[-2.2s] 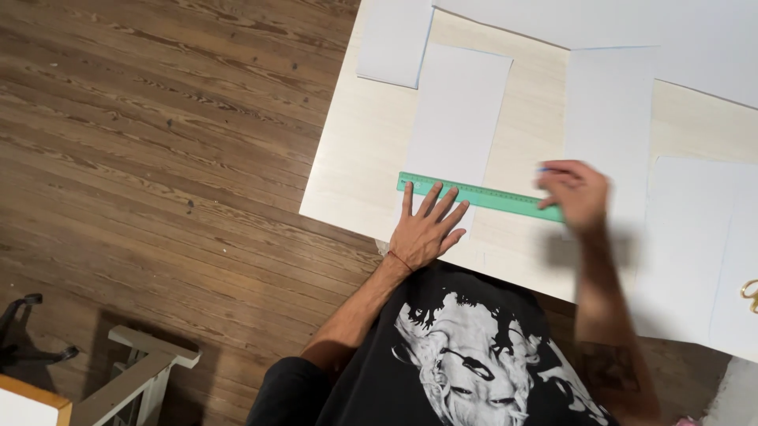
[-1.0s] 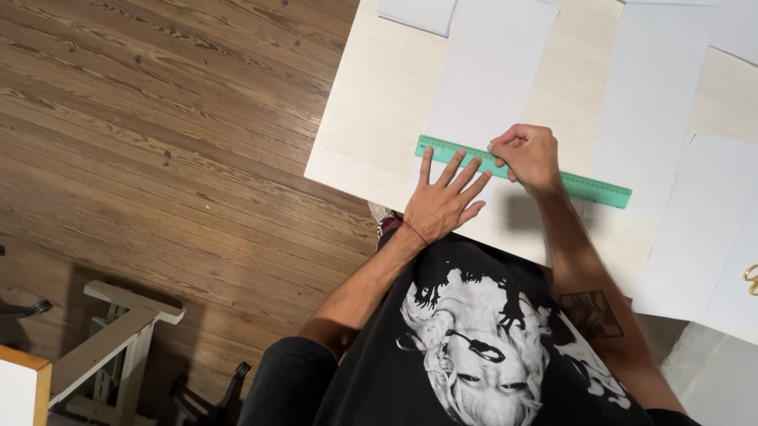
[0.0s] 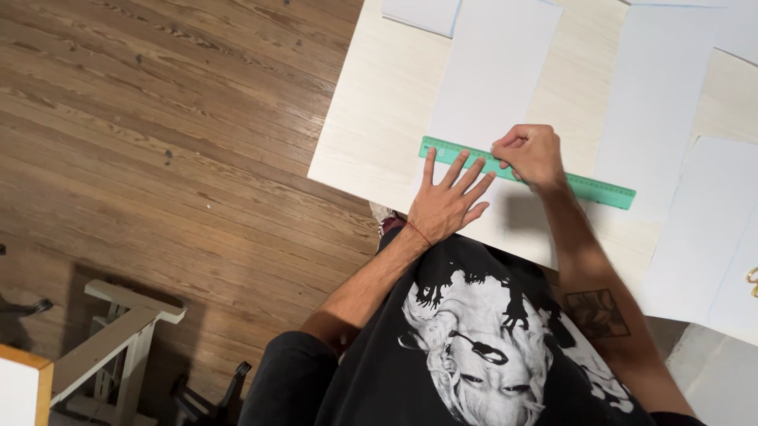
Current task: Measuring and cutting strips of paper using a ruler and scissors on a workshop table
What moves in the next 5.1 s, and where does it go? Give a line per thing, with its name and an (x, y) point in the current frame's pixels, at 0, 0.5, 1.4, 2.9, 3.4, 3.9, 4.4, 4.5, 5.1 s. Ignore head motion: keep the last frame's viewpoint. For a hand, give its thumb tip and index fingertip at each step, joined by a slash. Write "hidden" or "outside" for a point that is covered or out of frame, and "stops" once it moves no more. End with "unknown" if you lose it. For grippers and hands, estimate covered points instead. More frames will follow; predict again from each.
green plastic ruler: (527, 173) (528, 173) (531, 176) (528, 175) (530, 175) (531, 179) (539, 165) (542, 147) (546, 135)
white paper strip: (489, 96) (489, 96) (489, 96) (489, 96) (489, 96) (489, 96) (475, 125) (475, 133) (477, 133)
small blue chalk piece: (493, 148) (492, 149) (499, 148) (494, 148) (494, 147) (528, 125) hidden hidden hidden
left hand: (491, 201)/(493, 174) (491, 202)/(494, 174) (492, 204)/(495, 176) (490, 203)/(494, 175) (491, 205)/(495, 177) (490, 206)/(495, 178) (478, 227)/(479, 213) (476, 227)/(478, 220) (493, 171)/(494, 129)
right hand: (493, 151)/(496, 147) (493, 153)/(496, 147) (498, 150)/(500, 140) (493, 151)/(496, 143) (492, 149)/(496, 143) (534, 129)/(531, 119) (519, 180)/(515, 161) (523, 161)/(520, 144) (533, 160)/(530, 156)

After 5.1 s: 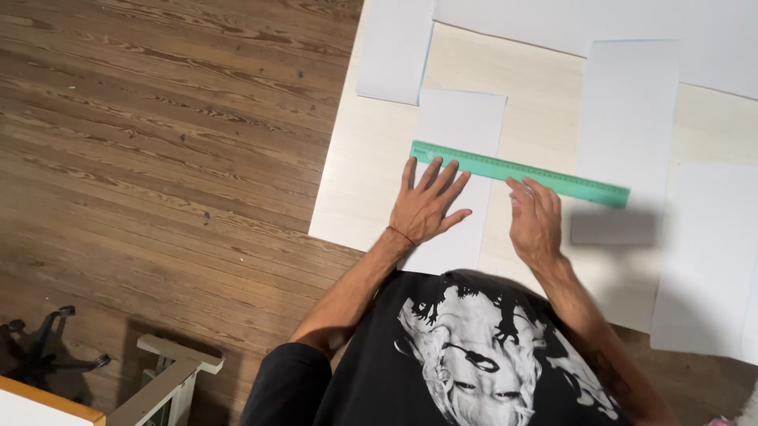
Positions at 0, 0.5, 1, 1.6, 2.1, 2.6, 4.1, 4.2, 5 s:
green plastic ruler: (520, 174) (521, 168) (521, 169) (521, 169) (519, 168) (518, 168) (482, 203) stops
left hand: (474, 212)/(470, 174) (473, 211)/(469, 172) (473, 212)/(470, 174) (473, 211)/(470, 174) (473, 210)/(469, 173) (473, 210)/(470, 173) (479, 206)/(464, 164) (482, 208)/(464, 164) (488, 204)/(480, 148)
right hand: (514, 198)/(511, 193) (518, 199)/(517, 197) (524, 197)/(522, 193) (483, 150)/(480, 145) (481, 149)/(481, 144) (481, 151)/(481, 147) (499, 230)/(493, 223) (497, 229)/(493, 221) (509, 252)/(507, 250)

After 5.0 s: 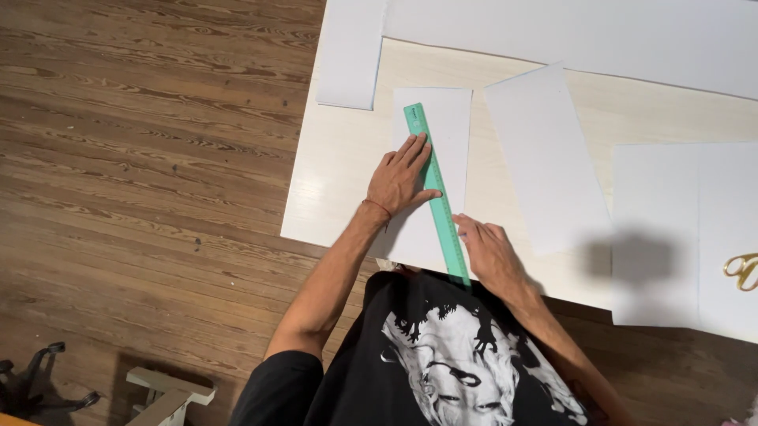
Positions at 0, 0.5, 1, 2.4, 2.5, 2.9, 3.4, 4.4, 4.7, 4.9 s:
green plastic ruler: (437, 194) (431, 176) (441, 180) (431, 181) (431, 181) (432, 182) (432, 182) (437, 183) (439, 191) (438, 184)
small blue chalk piece: hidden hidden hidden hidden hidden hidden (469, 176) (439, 136) (438, 92) (448, 107)
left hand: (443, 197)/(430, 146) (437, 175)/(447, 151) (449, 196)/(450, 155) (441, 215)/(436, 156) (440, 215)/(435, 155) (439, 217)/(434, 156) (438, 217)/(433, 157) (436, 217)/(432, 156) (437, 223)/(433, 161) (434, 218)/(429, 156)
right hand: (462, 237)/(460, 237) (471, 234)/(469, 237) (473, 237)/(473, 240) (468, 238)/(467, 238) (468, 237)/(468, 238) (469, 236)/(468, 237) (471, 179)/(472, 169) (442, 140)/(440, 137) (443, 85)/(439, 87) (446, 96)/(445, 91)

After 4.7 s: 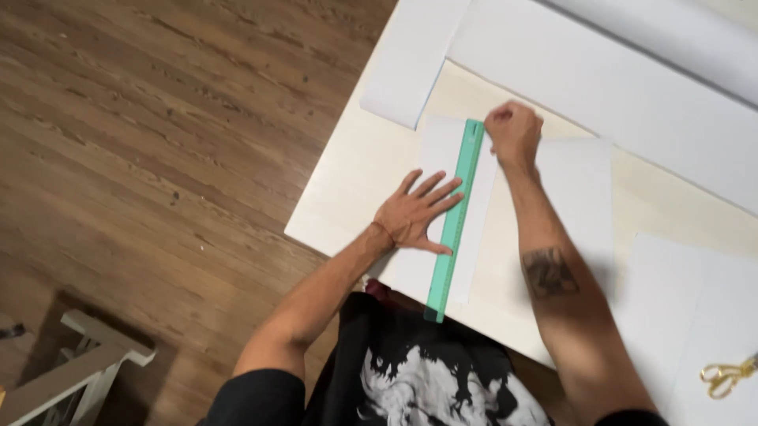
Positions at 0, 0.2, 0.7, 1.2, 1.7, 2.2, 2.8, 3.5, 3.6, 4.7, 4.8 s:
green plastic ruler: (455, 219) (455, 212) (456, 211) (456, 208) (450, 197) (448, 191) (612, 217) (600, 217) stops
white paper strip: (448, 207) (448, 207) (448, 207) (448, 207) (448, 207) (448, 207) (448, 207) (423, 207) (422, 206) (434, 211) (435, 215)
small blue chalk piece: (487, 122) (493, 142) (474, 170) (446, 302) (508, 279) stops
gold-handled scissors: (737, 373) (737, 373) (737, 373) (737, 373) (737, 373) (737, 373) (737, 373) (751, 368) (749, 364) (537, 372) (506, 375)
left hand: (452, 257)/(465, 194) (451, 252)/(464, 187) (453, 253)/(465, 188) (453, 251)/(465, 189) (447, 237)/(460, 183) (431, 216)/(435, 182) (419, 238)/(421, 212) (394, 293)/(402, 308) (402, 283)/(405, 294) (448, 305)/(443, 309) (450, 307)/(436, 321)
right hand: (494, 117)/(489, 118) (496, 130)/(495, 125) (478, 170)/(477, 167) (442, 303)/(445, 307) (507, 282)/(510, 276) (410, 293)/(402, 272) (613, 324)/(619, 310) (709, 368)/(731, 376) (712, 368)/(737, 375) (510, 386)/(512, 372) (487, 391)/(482, 385)

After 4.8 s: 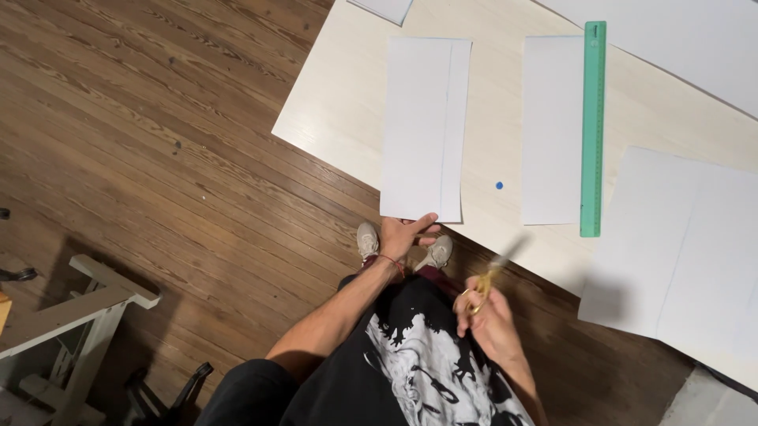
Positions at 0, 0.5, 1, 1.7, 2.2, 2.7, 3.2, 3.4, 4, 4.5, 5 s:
white paper strip: (425, 130) (425, 128) (426, 128) (426, 130) (428, 134) (432, 142) (434, 146) (434, 149) (434, 150) (433, 150) (440, 135)
gold-handled scissors: (490, 275) (449, 249) (447, 247) (448, 248) (450, 244) (452, 240) (453, 233) (454, 229) (455, 219) (454, 207) (460, 200)
left hand: (437, 216)/(423, 229) (440, 220)/(429, 211) (441, 220)/(430, 210) (443, 222)/(425, 212) (439, 228)/(423, 220) (435, 232)/(422, 232) (438, 242)/(421, 245) (438, 242)/(421, 243) (439, 241)/(417, 234) (431, 240)/(418, 239) (447, 248)/(448, 221)
right hand: (472, 293)/(467, 290) (442, 265)/(437, 284) (439, 259)/(434, 278) (436, 263)/(430, 275) (439, 258)/(430, 267) (443, 249)/(433, 264) (445, 242)/(433, 257) (445, 238)/(431, 252) (449, 227)/(433, 246) (446, 217)/(438, 236) (458, 205)/(446, 228)

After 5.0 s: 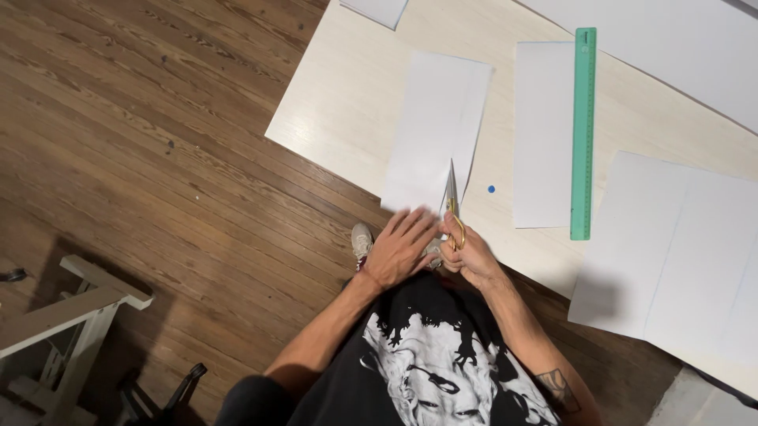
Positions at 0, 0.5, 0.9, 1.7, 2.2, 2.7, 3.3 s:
gold-handled scissors: (454, 205) (459, 201) (455, 200) (456, 178) (458, 155) (463, 129) (469, 91)
left hand: (441, 251)/(442, 225) (447, 252)/(456, 217) (447, 268)/(454, 222) (445, 268)/(454, 221) stops
right hand: (452, 209)/(440, 232) (460, 205)/(448, 229) (445, 206)/(435, 223) (448, 185)/(438, 205) (449, 159)/(447, 186) (454, 131)/(453, 159) (459, 92)/(460, 122)

